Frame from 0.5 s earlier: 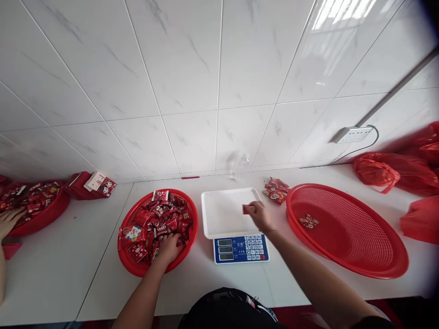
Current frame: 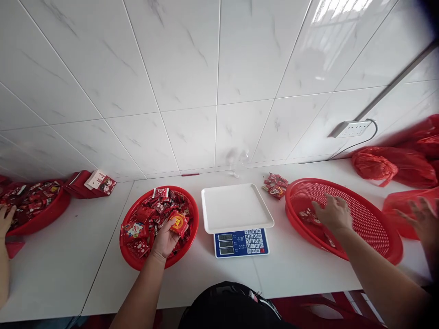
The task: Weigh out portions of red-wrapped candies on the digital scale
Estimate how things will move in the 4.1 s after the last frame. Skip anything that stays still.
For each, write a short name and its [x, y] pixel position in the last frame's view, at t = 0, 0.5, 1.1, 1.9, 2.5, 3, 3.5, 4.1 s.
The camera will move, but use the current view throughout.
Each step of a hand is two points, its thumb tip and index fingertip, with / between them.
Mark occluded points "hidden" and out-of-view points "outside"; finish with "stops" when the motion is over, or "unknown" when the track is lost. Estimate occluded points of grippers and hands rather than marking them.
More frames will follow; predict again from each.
dark red wrapped candy: [283, 219] [327, 239] stops
small red wrapped candy: [286, 209] [338, 214] stops
small red wrapped candy: [285, 214] [338, 225] stops
red packet with gold emblem: [178, 223] [216, 244] [231, 203] stops
small red candy with white logo: hidden hidden hidden hidden [163, 219] [219, 240] [237, 217] [240, 218]
small red wrapped candy: hidden hidden hidden hidden hidden [215, 225] [224, 219] [224, 219]
left hand: [174, 217]/[179, 212] [204, 230]/[205, 229] [190, 230]/[187, 222] [178, 235]/[174, 216] [168, 221]/[164, 211] [220, 228]/[218, 213] [216, 209]/[215, 203] [182, 233]/[178, 229]
right hand: [310, 198]/[319, 192] [218, 243]/[218, 246] [229, 243]/[222, 241] [232, 247]/[225, 245] [234, 244]/[228, 243] [222, 226]/[222, 227] [244, 213]/[245, 207] [236, 236]/[235, 230]

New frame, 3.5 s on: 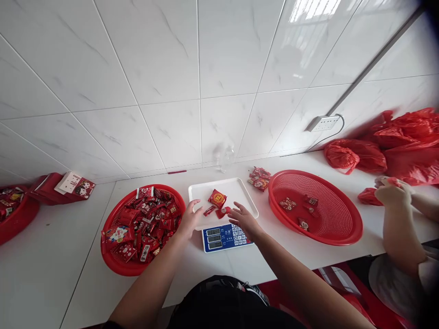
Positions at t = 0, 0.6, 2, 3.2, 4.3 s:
small red candy with white logo: [223, 212] [241, 207] stops
red and white wrapped candy: hidden hidden [181, 218] [223, 203] [223, 203]
left hand: [203, 206]/[202, 200] [170, 233]/[166, 229] [184, 218]/[181, 212] [162, 235]/[167, 230] [185, 219]/[185, 210]
right hand: [229, 208]/[231, 202] [223, 231]/[222, 225] [217, 241]/[215, 237] [224, 248]/[223, 244] [212, 226]/[208, 214]

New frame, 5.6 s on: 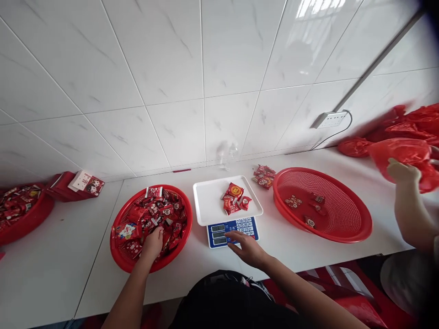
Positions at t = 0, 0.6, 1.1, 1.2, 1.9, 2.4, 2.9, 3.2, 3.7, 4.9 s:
dark red patterned packet: hidden [209, 240] [217, 246] stops
left hand: [161, 232]/[165, 230] [206, 236]/[211, 235] [177, 239]/[174, 227] unknown
right hand: [229, 243]/[222, 236] [215, 238]/[214, 243] [221, 241]/[225, 248] stops

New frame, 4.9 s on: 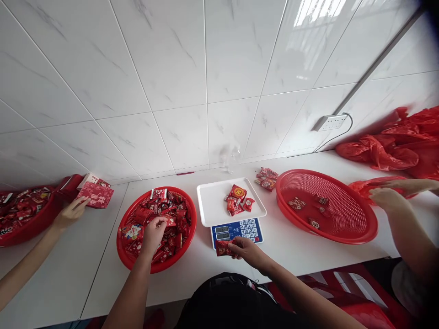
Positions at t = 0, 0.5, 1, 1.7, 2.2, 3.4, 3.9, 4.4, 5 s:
dark red patterned packet: [224, 248] [192, 230] [218, 242] [216, 243] [221, 236] [214, 238] [222, 238] [225, 240] [239, 240]
small red wrapped candy: [168, 221] [226, 209] [220, 202] stops
left hand: [167, 222]/[168, 222] [192, 228]/[187, 220] [222, 236]/[217, 233] [211, 229]/[211, 234] [183, 238]/[184, 230] [218, 234]/[218, 235] [226, 233]/[224, 234] [230, 235]/[227, 238] [248, 238]/[242, 237]
right hand: [227, 243]/[230, 250] [232, 217]/[228, 217] [219, 243]/[219, 246] [219, 243]/[220, 246] [225, 236]/[224, 241] [244, 206]/[248, 197] [222, 205]/[221, 192] [227, 204]/[225, 194] [242, 234]/[237, 237]

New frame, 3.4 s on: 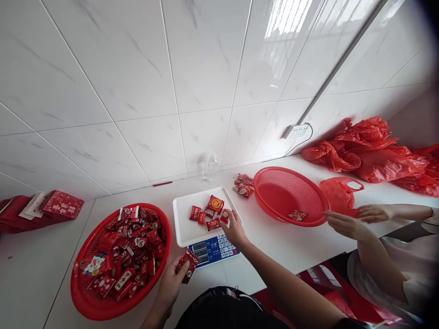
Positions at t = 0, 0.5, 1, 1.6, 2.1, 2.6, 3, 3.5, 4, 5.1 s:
dark red patterned packet: [187, 265] [196, 264] [199, 265] [213, 265] [230, 266] [226, 273] [228, 267] [219, 269] [221, 269] [223, 264]
left hand: [191, 261]/[193, 259] [199, 258]/[199, 256] [203, 261]/[202, 260] [222, 262]/[216, 259] [230, 262]/[227, 265] [231, 270]/[229, 269] [159, 249]/[156, 245] [154, 256]/[151, 250] [143, 251]/[143, 253] [138, 255]/[140, 253]
right hand: [221, 221]/[225, 210] [198, 222]/[197, 207] [203, 221]/[202, 208] [216, 258]/[212, 260] [231, 259]/[235, 282] [228, 266]/[228, 280] [227, 260]/[228, 273] [217, 263]/[220, 275] [219, 263]/[221, 275] [221, 261]/[223, 272]

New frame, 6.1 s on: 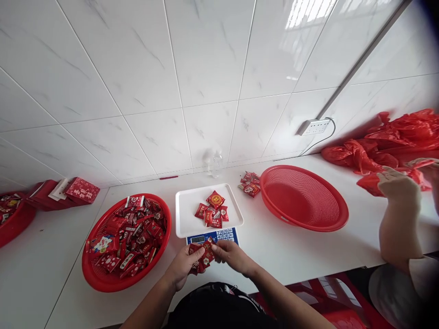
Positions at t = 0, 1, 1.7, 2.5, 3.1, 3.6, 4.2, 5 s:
red packet with gold emblem: [215, 199] [215, 199] [218, 201] [229, 195] [306, 200] stops
dark red patterned packet: [205, 256] [194, 250] [196, 253] [198, 255] [199, 255] [202, 253] [192, 257] [205, 250]
dark red candy packet: [195, 256] [183, 259] [185, 262] [187, 264] [186, 263] [189, 261] [180, 265] [193, 259]
bright red wrapped candy: hidden hidden hidden [243, 283] [243, 283] [234, 237] hidden hidden
left hand: [205, 246]/[204, 250] [191, 247]/[192, 248] [194, 249]/[195, 252] [196, 251]/[197, 253] [196, 252]/[197, 253] [199, 250]/[199, 253] [188, 252]/[190, 255] [203, 249]/[203, 250]
right hand: [211, 243]/[215, 257] [210, 213]/[210, 202] [205, 228]/[201, 211] [226, 196]/[226, 193] [248, 254]/[246, 255] [230, 238]/[228, 239] [195, 212]/[196, 204] [270, 194]/[276, 186]

